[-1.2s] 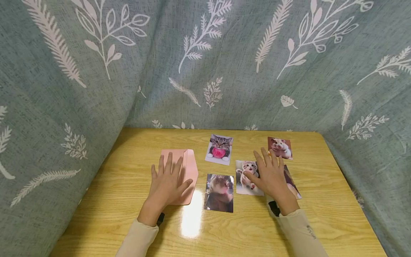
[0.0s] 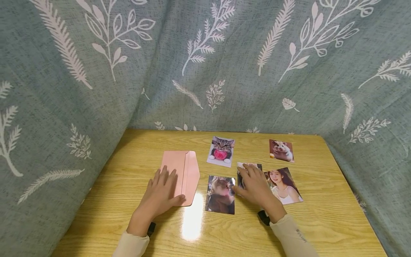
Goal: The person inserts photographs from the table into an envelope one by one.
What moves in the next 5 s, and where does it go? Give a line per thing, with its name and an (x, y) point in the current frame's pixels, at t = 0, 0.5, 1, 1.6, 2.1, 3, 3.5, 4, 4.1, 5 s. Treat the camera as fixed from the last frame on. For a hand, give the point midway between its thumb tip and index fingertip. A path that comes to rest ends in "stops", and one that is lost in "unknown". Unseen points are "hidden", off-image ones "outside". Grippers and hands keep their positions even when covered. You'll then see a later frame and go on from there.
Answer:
dark brown animal photo: (221, 194) (221, 194) (221, 195) (221, 191) (221, 186) (198, 173) (191, 175) (188, 176) stops
right hand: (230, 177) (226, 182) (226, 183) (228, 177) (227, 169) (203, 158) (193, 160) (187, 161) (186, 161) (190, 164)

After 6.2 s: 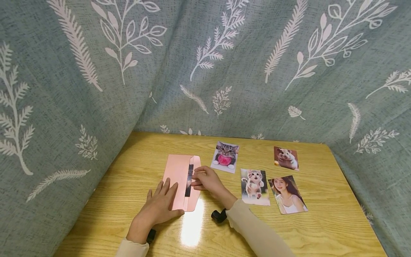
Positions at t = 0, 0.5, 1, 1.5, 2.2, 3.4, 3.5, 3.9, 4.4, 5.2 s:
white kitten photo: (255, 187) (255, 187) (255, 187) (255, 187) (255, 187) (255, 187) (255, 186) (255, 184) (247, 182) (225, 176)
right hand: (189, 172) (186, 172) (189, 171) (210, 170) (252, 169) (258, 172) (258, 170) (258, 167) (252, 165) (231, 160)

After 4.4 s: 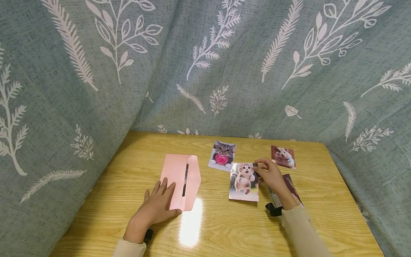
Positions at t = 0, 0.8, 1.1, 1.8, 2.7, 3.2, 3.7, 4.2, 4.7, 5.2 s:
white kitten photo: (244, 181) (222, 176) (210, 173) (198, 176) (193, 179) (190, 181) stops
right hand: (249, 164) (228, 160) (218, 158) (205, 160) (195, 163) (190, 165) (190, 164) (192, 172) (191, 176) (188, 176)

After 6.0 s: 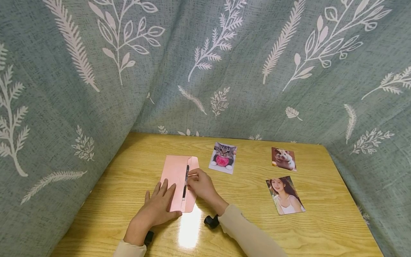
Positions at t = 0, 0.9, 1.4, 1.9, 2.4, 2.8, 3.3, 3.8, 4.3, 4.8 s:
tabby cat with pink heart photo: (222, 158) (222, 158) (222, 158) (223, 158) (222, 158) (222, 160) (223, 160) (223, 159) (217, 164) (208, 169)
right hand: (183, 177) (194, 169) (220, 152) (228, 149) (230, 150) (233, 148) (230, 152) (232, 148) (225, 151) (215, 155)

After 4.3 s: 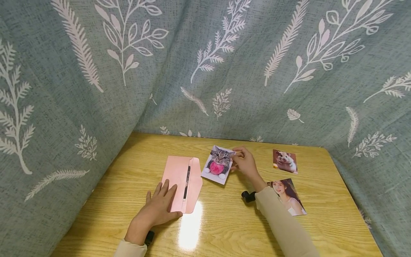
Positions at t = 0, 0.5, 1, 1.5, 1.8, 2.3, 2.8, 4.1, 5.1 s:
tabby cat with pink heart photo: (218, 165) (209, 170) (202, 175) (197, 179) (196, 182) (194, 183) (191, 185) stops
right hand: (226, 152) (217, 156) (208, 161) (203, 164) (200, 165) (195, 166) (191, 167) (194, 175) (190, 175)

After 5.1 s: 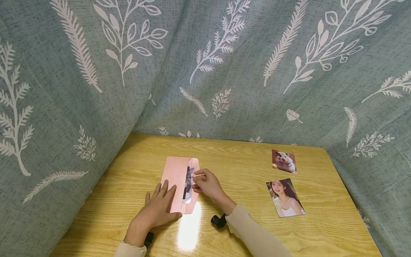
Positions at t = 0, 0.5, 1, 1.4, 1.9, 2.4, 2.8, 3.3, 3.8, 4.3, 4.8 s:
woman portrait photo: (286, 198) (286, 198) (286, 198) (286, 198) (286, 198) (286, 198) (286, 198) (285, 198) (285, 198) (273, 194) (258, 188)
right hand: (189, 175) (187, 175) (184, 176) (185, 178) (213, 173) (250, 173) (275, 175) (280, 182) (281, 180) (277, 178) (265, 174)

